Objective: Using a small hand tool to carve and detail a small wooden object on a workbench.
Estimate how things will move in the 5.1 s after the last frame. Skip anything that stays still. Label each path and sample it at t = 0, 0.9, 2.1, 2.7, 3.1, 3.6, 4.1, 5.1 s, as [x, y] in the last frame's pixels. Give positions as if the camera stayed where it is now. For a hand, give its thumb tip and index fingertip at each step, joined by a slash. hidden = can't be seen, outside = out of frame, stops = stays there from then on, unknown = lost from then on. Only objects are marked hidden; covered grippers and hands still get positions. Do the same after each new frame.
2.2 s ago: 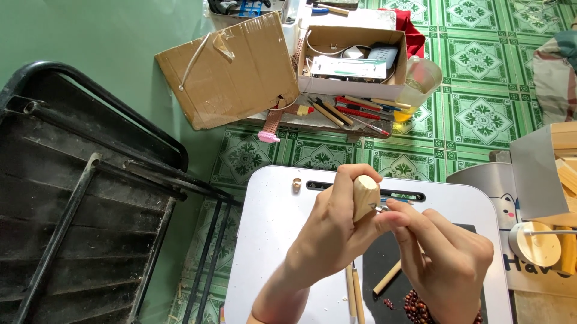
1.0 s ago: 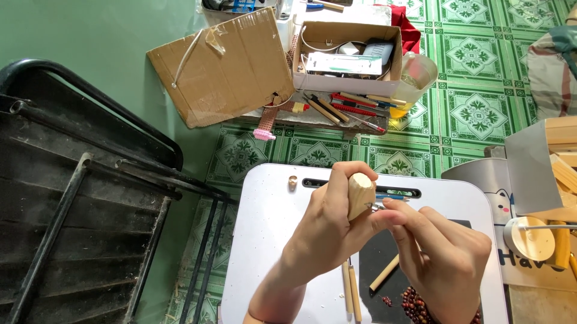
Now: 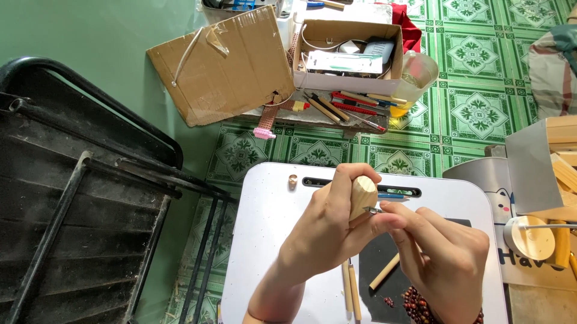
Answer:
metal-tipped carving knife with dark grip: [376, 211] [374, 206] [372, 199] [373, 205] [368, 203] [371, 198] stops
left hand: [397, 221]/[378, 185] [392, 214]/[375, 182] [387, 205]/[370, 183] [388, 209]/[370, 181] [382, 207]/[367, 183] [384, 203]/[370, 185] [390, 205]/[371, 177] [389, 205]/[372, 178]
right hand: [391, 217]/[385, 205] [390, 213]/[384, 202] [380, 207]/[382, 196] [379, 214]/[381, 202] [380, 211]/[381, 197] [382, 206]/[385, 194] [388, 212]/[383, 198] [390, 209]/[384, 199]

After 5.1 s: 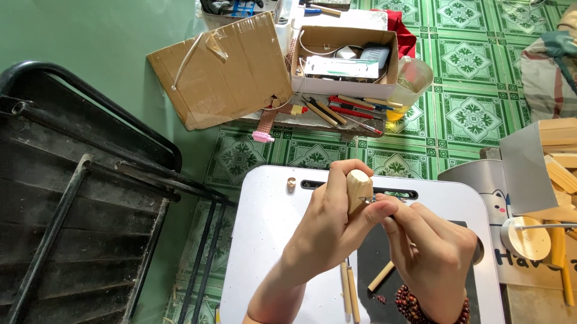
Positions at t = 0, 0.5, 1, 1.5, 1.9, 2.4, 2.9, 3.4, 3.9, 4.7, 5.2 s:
small pale wooden block: [359, 189] [361, 192] [361, 192] [358, 193] [360, 194] [358, 197] [357, 199] [361, 202] [359, 197] [357, 192] [354, 190]
metal-tipped carving knife with dark grip: [371, 201] [372, 205] [373, 206] [371, 203] [372, 210] [374, 206] [370, 213] [375, 215] [374, 211] [370, 204] [367, 202]
left hand: [388, 205]/[370, 179] [391, 209]/[372, 179] [386, 208]/[373, 181] [385, 206]/[368, 182] [389, 218]/[373, 182] [389, 214]/[371, 191] [390, 222]/[372, 190] [396, 227]/[373, 191] [394, 220]/[371, 189] [392, 209]/[370, 185] [390, 210]/[365, 180]
right hand: [388, 210]/[382, 200] [389, 214]/[381, 205] [390, 214]/[382, 203] [381, 212]/[381, 199] [386, 217]/[378, 204] [386, 213]/[384, 200] [386, 220]/[379, 207] [392, 221]/[384, 210] [390, 217]/[384, 207] [386, 212]/[383, 204] [385, 209]/[380, 205]

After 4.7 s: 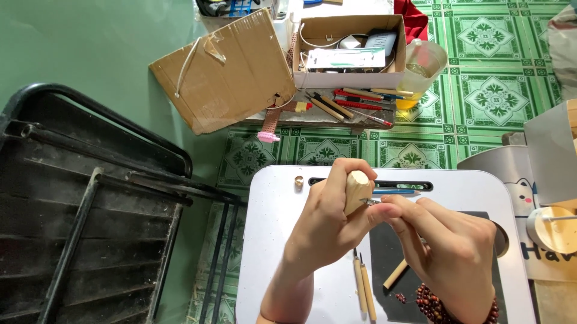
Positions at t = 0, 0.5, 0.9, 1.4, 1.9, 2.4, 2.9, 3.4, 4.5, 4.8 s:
left hand: [394, 208]/[372, 183] [393, 209]/[366, 178] [383, 196]/[362, 176] [389, 199]/[366, 175] [388, 200]/[369, 178] [393, 206]/[366, 177] [393, 215]/[366, 176] [382, 209]/[363, 181] [392, 214]/[368, 184] [388, 212]/[366, 182]

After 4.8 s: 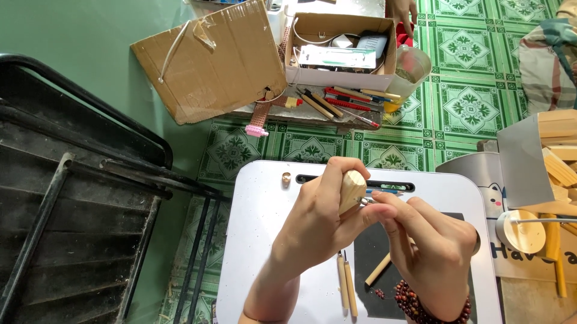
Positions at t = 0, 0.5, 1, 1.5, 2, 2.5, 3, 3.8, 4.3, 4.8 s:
metal-tipped carving knife with dark grip: [369, 201] [367, 203] [370, 202] [369, 203] [373, 199] [368, 203] [370, 204] [365, 194] [364, 191] [369, 187]
left hand: [386, 211]/[364, 180] [387, 209]/[363, 184] [392, 212]/[366, 182] [390, 212]/[368, 180] [388, 208]/[372, 182] [389, 212]/[367, 183] [390, 212]/[368, 182] [380, 200]/[362, 174] [380, 198]/[359, 186] [383, 192]/[360, 191]
right hand: [384, 208]/[379, 194] [382, 209]/[381, 193] [389, 210]/[381, 198] [387, 209]/[380, 197] [383, 209]/[382, 194] [388, 211]/[380, 198] [394, 213]/[381, 198] [377, 203]/[371, 193] [376, 201]/[375, 190] [380, 196]/[379, 182]

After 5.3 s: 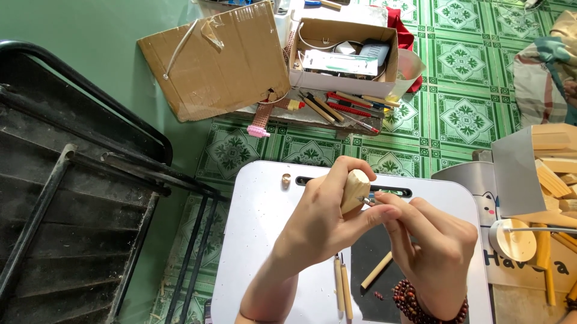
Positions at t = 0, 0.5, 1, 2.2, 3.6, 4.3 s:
small pale wooden block: [354, 190] [357, 192] [355, 191] [353, 187] [373, 188] [363, 177]
metal-tipped carving knife with dark grip: [371, 202] [374, 205] [372, 202] [384, 186] [396, 205] [373, 190]
left hand: [393, 211]/[371, 183] [396, 215]/[373, 182] [392, 212]/[369, 189] [389, 200]/[369, 180] [396, 206]/[389, 154] [400, 194]/[378, 167]
right hand: [385, 207]/[380, 195] [391, 211]/[384, 198] [384, 210]/[383, 195] [394, 193]/[391, 180] [401, 210]/[398, 200] [394, 199]/[386, 196]

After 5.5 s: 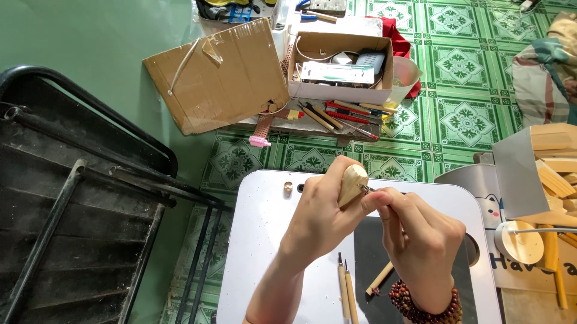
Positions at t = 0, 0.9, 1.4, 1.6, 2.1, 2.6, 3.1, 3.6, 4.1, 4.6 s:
metal-tipped carving knife with dark grip: [370, 190] [368, 195] [372, 190] [372, 192] [368, 198] [368, 199] [368, 203] stops
left hand: [381, 195]/[356, 191] [379, 198]/[358, 192] [386, 197]/[352, 199] [389, 201]/[359, 193] [383, 202]/[364, 184] [383, 202]/[363, 187] [388, 207]/[365, 192] [386, 211]/[362, 193] [386, 206]/[361, 196] [387, 210]/[364, 192]
right hand: [385, 198]/[381, 195] [381, 203]/[378, 201] [386, 199]/[383, 196] [387, 201]/[383, 196] [385, 205]/[380, 199] [383, 205]/[374, 203] [386, 212]/[377, 207] [382, 210]/[374, 207] [386, 207]/[380, 203] [380, 211]/[379, 203]

